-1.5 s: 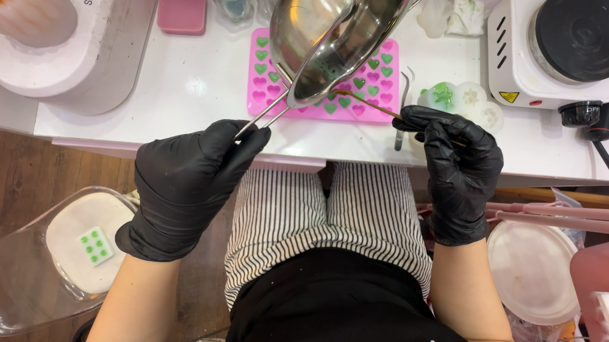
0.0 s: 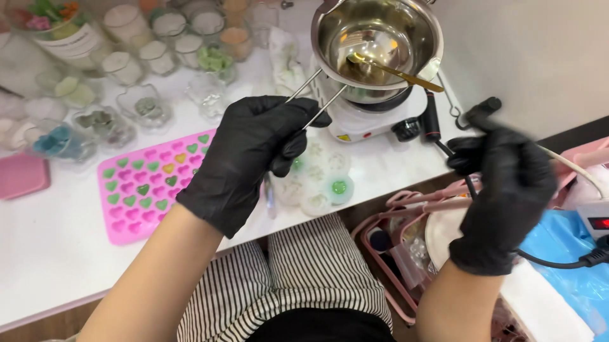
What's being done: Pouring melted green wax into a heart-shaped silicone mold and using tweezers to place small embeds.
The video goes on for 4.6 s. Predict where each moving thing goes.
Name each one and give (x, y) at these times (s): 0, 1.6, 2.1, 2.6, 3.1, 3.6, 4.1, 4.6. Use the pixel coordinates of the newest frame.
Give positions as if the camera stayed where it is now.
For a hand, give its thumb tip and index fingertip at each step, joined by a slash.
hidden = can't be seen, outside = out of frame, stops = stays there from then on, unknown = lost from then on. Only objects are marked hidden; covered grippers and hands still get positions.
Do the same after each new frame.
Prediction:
steel melting pot with wire handle: (377, 46) (407, 64) stops
flower-shaped glass cup: (103, 128) (103, 128) (91, 127) (70, 114) outside (369, 3) (400, 28) (421, 46)
left hand: (306, 104)/(320, 125) (39, 215)/(0, 208) (130, 142)/(62, 117) (120, 131)/(23, 90) (350, 2)/outside (421, 19)/(437, 13) (408, 26)/(421, 28) (407, 23)/(436, 19)

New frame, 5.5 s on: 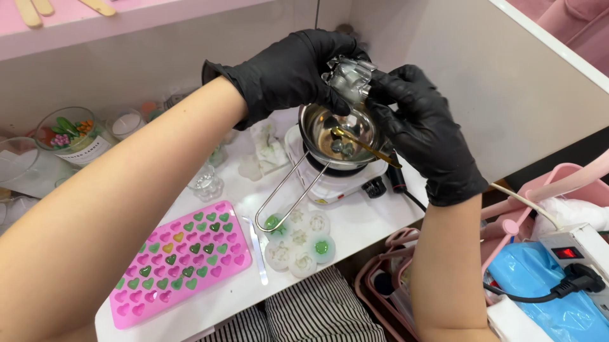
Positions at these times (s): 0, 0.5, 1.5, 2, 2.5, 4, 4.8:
flower-shaped glass cup: (348, 80) (345, 85) (32, 163) (76, 189) (93, 200) (93, 200) hidden
curved metal tweezers: (257, 251) (257, 251) (257, 251) (257, 251) (257, 251) (294, 290) (278, 256)
left hand: (346, 112)/(364, 65) (336, 105)/(359, 65) (100, 179)/(78, 134) (106, 195)/(77, 177) unknown
right hand: (373, 109)/(371, 80) (368, 107)/(364, 95) unknown

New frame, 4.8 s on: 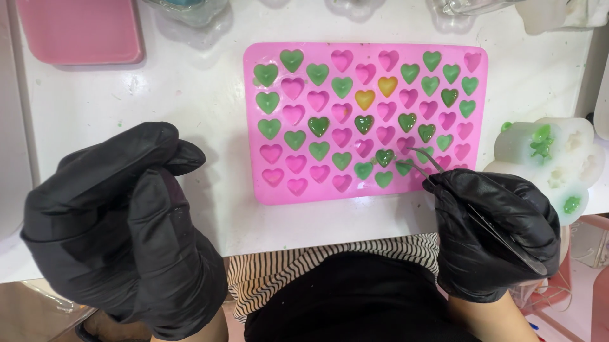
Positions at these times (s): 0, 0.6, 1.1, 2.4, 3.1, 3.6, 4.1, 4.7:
curved metal tweezers: (476, 214) (467, 210) (462, 209) (457, 201) (466, 206) (480, 197) (493, 189) (479, 181)
left hand: (152, 185)/(135, 173) (159, 182)/(145, 173) (163, 170)/(148, 156) (169, 168)/(156, 152) (167, 172)/(154, 152) (170, 172)/(158, 148) (177, 163)/(162, 146) (179, 155)/(166, 141)
right hand: (444, 182)/(462, 182) (440, 179)/(456, 179) (429, 181)/(453, 182) (422, 176)/(442, 173) (428, 182)/(447, 173) (430, 177)/(455, 161) (443, 170)/(474, 155) (433, 162)/(461, 148)

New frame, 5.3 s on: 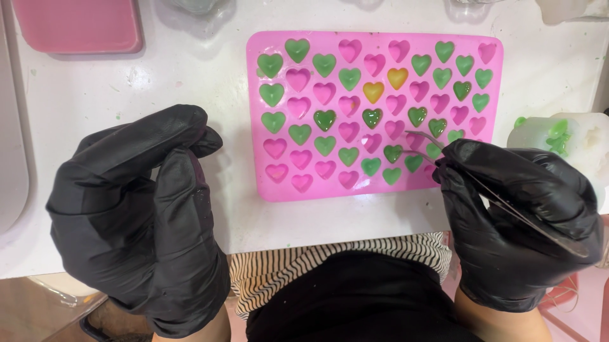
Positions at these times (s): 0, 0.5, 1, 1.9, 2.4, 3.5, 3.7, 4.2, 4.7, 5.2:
curved metal tweezers: (495, 197) (508, 291) hidden hidden hidden (580, 252) (579, 243) (570, 241) (565, 234) (576, 228)
white flower-shaped silicone mold: (561, 141) (561, 141) (561, 141) (558, 198) (553, 197) (602, 186) (595, 182) (595, 175) (585, 175) (575, 175)
small green wax scrap: hidden hidden hidden hidden hidden (546, 153) (546, 153) (538, 151) (508, 136) (508, 136)
left hand: (178, 157)/(163, 142) (175, 166)/(161, 147) (247, 217)/(252, 221) (499, 249)/(500, 177) (501, 252)/(502, 184) (507, 250)/(515, 190) (507, 254)/(513, 187) (501, 253)/(513, 186) (498, 254)/(509, 186) (498, 256)/(508, 186)
right hand: (447, 170)/(472, 158) (465, 260)/(490, 235) unknown

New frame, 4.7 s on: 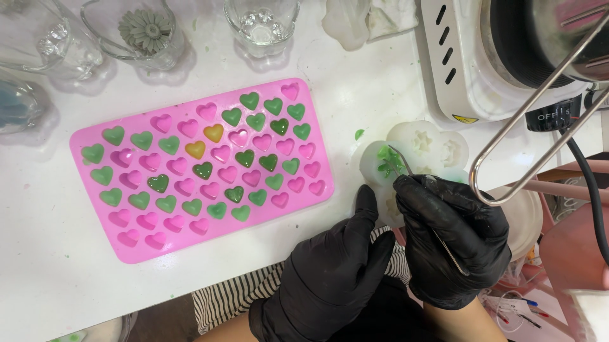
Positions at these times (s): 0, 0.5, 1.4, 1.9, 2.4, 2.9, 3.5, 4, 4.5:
curved metal tweezers: (428, 219) (432, 211) (465, 210) (480, 211) (485, 208) (529, 210) (519, 200) (511, 207) (515, 215)
white flower-shaped silicone mold: (415, 166) (415, 167) (416, 173) (415, 173) (416, 176) (406, 183) stops
left hand: (384, 250)/(367, 190) (386, 251)/(367, 191) (388, 248)/(369, 191) (387, 245)/(368, 191) (379, 244)/(370, 193) (339, 158)/(348, 150) (334, 145)/(331, 154) (337, 142)/(334, 144) (332, 140)/(330, 143)
right hand: (407, 204)/(417, 185) (407, 193)/(421, 177) (431, 191)/(454, 185) (448, 196)/(474, 187) (450, 184)/(473, 180) (499, 202)/(531, 194) (506, 199)/(525, 189) (497, 203)/(512, 198) (494, 209)/(510, 206)

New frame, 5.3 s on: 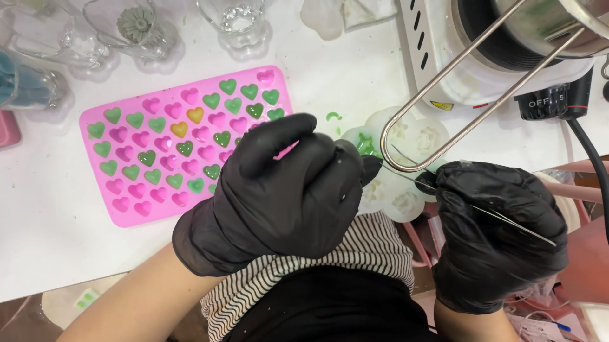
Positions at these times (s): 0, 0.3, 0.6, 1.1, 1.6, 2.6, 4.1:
curved metal tweezers: (476, 207) (469, 195) (472, 192) (428, 162) (512, 182) (463, 246) (402, 140)
white flower-shaped silicone mold: (398, 164) (398, 164) (398, 164) (398, 164) (398, 164) (381, 191) (349, 210)
left hand: (357, 156)/(343, 154) (352, 160)/(352, 153) (320, 137)/(306, 123) (290, 116)/(298, 112) (381, 230)/(334, 172) (382, 255)/(315, 176) (341, 282)/(290, 190)
right hand: (449, 185)/(462, 177) (438, 181)/(453, 174) (452, 173)/(470, 165) (405, 151)/(439, 147) (525, 183)/(524, 190) (493, 231)/(480, 224) (392, 144)/(402, 137)

